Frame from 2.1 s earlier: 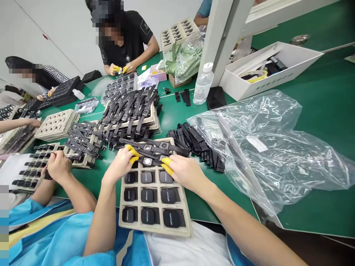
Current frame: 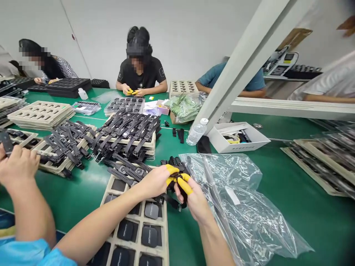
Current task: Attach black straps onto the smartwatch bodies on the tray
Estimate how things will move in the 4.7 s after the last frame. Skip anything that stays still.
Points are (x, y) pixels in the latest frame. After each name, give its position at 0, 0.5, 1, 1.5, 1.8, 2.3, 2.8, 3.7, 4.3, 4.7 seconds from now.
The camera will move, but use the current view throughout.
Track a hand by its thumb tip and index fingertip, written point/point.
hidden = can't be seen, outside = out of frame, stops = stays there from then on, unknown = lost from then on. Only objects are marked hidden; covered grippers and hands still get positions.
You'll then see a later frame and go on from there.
black square smartwatch body: (172, 177) (174, 178) (176, 179) (173, 180) (172, 178) (155, 156) (149, 151) (174, 176) (175, 177) (182, 177)
black perforated watch strap: (182, 191) (184, 192) (184, 190) (184, 194) (184, 191) (169, 173) (166, 172) hidden hidden hidden
black buckle watch strap: hidden hidden hidden hidden hidden (180, 193) (181, 194) (180, 188) (182, 188) (189, 187)
left hand: (167, 178)/(178, 173) (167, 179)/(181, 174) (173, 181)/(181, 173) (172, 185)/(177, 177) (172, 183)/(178, 174) (165, 157)/(158, 156) (156, 149)/(147, 149) (167, 178)/(183, 171) (173, 184)/(180, 174) (175, 180)/(192, 170)
right hand: (177, 177)/(176, 182) (178, 179)/(177, 186) (182, 180)/(181, 189) (177, 179)/(178, 189) (180, 177)/(177, 184) (175, 180)/(170, 190) (176, 180)/(173, 193) (178, 179)/(178, 185) (179, 177)/(180, 183) (187, 181)/(183, 182)

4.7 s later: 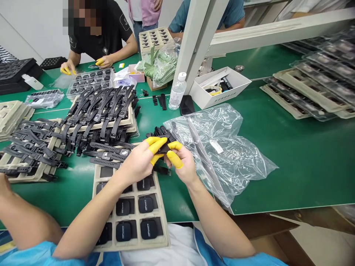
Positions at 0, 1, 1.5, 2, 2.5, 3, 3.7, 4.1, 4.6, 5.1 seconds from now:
black square smartwatch body: (163, 148) (104, 172) stops
black square smartwatch body: (144, 183) (144, 183) (144, 183) (145, 183) (149, 181) (148, 145) (151, 148) (155, 153) (156, 150) (153, 152)
black perforated watch strap: hidden (85, 173) (91, 168) stops
black buckle watch strap: (171, 155) (122, 170) (119, 173) (119, 173) hidden hidden hidden hidden hidden hidden
black perforated watch strap: hidden hidden hidden (168, 132) (184, 134) (168, 154) (161, 163) (164, 167) (166, 163) (162, 161)
left hand: (156, 154)/(169, 138) (94, 172)/(99, 171) (93, 165)/(93, 164) (143, 189)/(142, 189) (144, 183)/(146, 184) (151, 148)/(154, 140) (149, 152)/(157, 143) (149, 157)/(161, 147) (152, 156)/(160, 144) (152, 157)/(157, 150)
right hand: (167, 151)/(166, 152) (161, 143)/(156, 136) (158, 145)/(153, 137) (170, 135)/(168, 132) (178, 138)/(174, 142) (168, 147)/(168, 151) (158, 154)/(156, 158) (155, 156)/(155, 161) (159, 151)/(161, 159) (156, 152)/(157, 159)

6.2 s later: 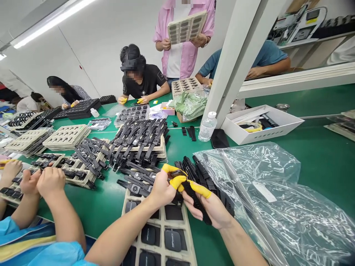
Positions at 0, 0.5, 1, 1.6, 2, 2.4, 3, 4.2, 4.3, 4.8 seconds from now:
black square smartwatch body: (176, 176) (167, 167) (152, 156) (183, 176) (187, 179) (186, 177) (188, 178) (187, 181) (187, 178) (176, 177)
black perforated watch strap: (193, 195) (184, 186) (167, 173) hidden hidden hidden hidden hidden hidden (157, 170)
black buckle watch strap: hidden (200, 202) (193, 195) (193, 184) (198, 191) (197, 191) (198, 190) (201, 191) (201, 188) (190, 184)
left hand: (183, 175)/(180, 174) (174, 166)/(170, 166) (155, 151)/(146, 153) (179, 179)/(190, 171) (180, 181)/(194, 174) (180, 178)/(192, 173) (182, 180)/(194, 172) (190, 187)/(196, 173) (188, 183)/(193, 169) (151, 172)/(157, 172)
right hand: (190, 181)/(190, 199) (188, 187)/(183, 196) (191, 190)/(189, 199) (190, 185)/(189, 189) (190, 185)/(190, 189) (192, 181)/(191, 184) (193, 181)/(194, 185) (198, 180)/(195, 186) (199, 181)/(195, 185) (189, 190)/(195, 201)

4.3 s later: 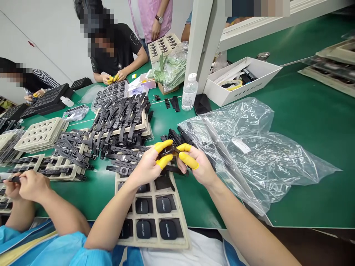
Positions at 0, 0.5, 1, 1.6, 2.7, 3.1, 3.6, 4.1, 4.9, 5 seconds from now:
black square smartwatch body: (167, 152) (159, 152) (161, 183) stops
black square smartwatch body: (141, 187) (141, 187) (141, 186) (142, 185) (162, 150) (168, 155) (167, 156) (169, 152) (167, 159) (167, 159)
black perforated watch strap: hidden (141, 150) (144, 179) (139, 176) hidden hidden hidden hidden hidden hidden
black buckle watch strap: (181, 158) (172, 157) (177, 186) (180, 188) stops
black perforated watch strap: hidden hidden hidden (190, 140) (179, 164) (177, 167) (178, 167) (181, 161) (179, 166) (179, 165)
left hand: (169, 157)/(172, 142) (134, 154)/(141, 153) (148, 178)/(150, 178) (137, 190)/(138, 182) (163, 152)/(168, 144) (162, 158)/(175, 149) (162, 159)/(173, 149) (165, 159)/(173, 146) (166, 165)/(170, 159) (166, 165)/(170, 158)
right hand: (178, 152)/(176, 156) (172, 162)/(178, 170) (182, 183)/(188, 185) (189, 144)/(192, 139) (174, 155)/(173, 156) (169, 160)/(170, 165) (170, 159)/(171, 164) (174, 152)/(175, 155) (170, 155)/(173, 156) (171, 154)/(173, 155)

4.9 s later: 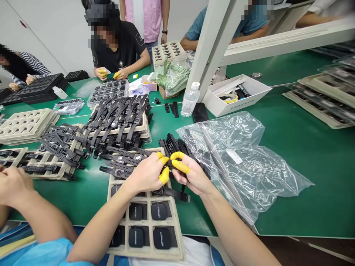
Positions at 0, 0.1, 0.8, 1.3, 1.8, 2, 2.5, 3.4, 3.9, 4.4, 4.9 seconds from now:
black square smartwatch body: (167, 164) (168, 164) (171, 160) (164, 158) (124, 139) (153, 147) (168, 159) (174, 164) (140, 169) (139, 190) (138, 190)
black perforated watch strap: (179, 171) (179, 171) (182, 169) (182, 168) (144, 153) (166, 176) hidden hidden (127, 164) (124, 183) (120, 179)
black buckle watch strap: hidden hidden hidden hidden (175, 163) (180, 160) (178, 168) (186, 170) (156, 178) (154, 195) (157, 197)
left hand: (164, 170)/(168, 164) (165, 169)/(169, 163) (167, 166)/(174, 156) (170, 163)/(169, 153) (130, 135)/(128, 137) (158, 148)/(157, 142) (166, 162)/(177, 152) (173, 170)/(183, 152) (124, 169)/(129, 167) (125, 180)/(124, 180) (111, 195)/(115, 192)
right hand: (172, 160)/(172, 161) (173, 159)/(173, 160) (177, 158)/(175, 157) (178, 158)/(174, 157) (174, 163)/(175, 166) (176, 159)/(177, 161) (173, 163)/(173, 166) (179, 165)/(177, 166) (162, 180)/(159, 180) (157, 197)/(160, 197) (184, 160)/(187, 155)

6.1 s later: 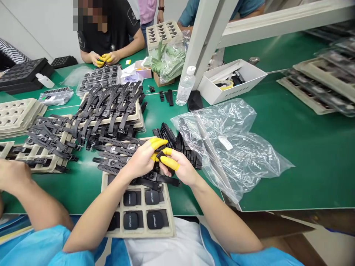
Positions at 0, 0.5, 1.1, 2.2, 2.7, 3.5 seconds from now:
black square smartwatch body: (160, 150) (161, 147) (162, 149) (133, 134) (162, 150) (162, 149)
black perforated watch strap: (168, 163) (171, 159) (173, 157) (155, 147) hidden hidden
black buckle watch strap: hidden hidden hidden (176, 153) (172, 160) (172, 159)
left hand: (152, 154)/(167, 142) (156, 150)/(167, 142) (160, 153)/(168, 142) (140, 132)/(138, 128) (155, 152)/(169, 143) (156, 151)/(168, 142)
right hand: (161, 158)/(160, 161) (164, 151)/(164, 156) (167, 148)/(169, 155) (168, 148)/(169, 151) (163, 154)/(164, 158) (165, 151)/(166, 155)

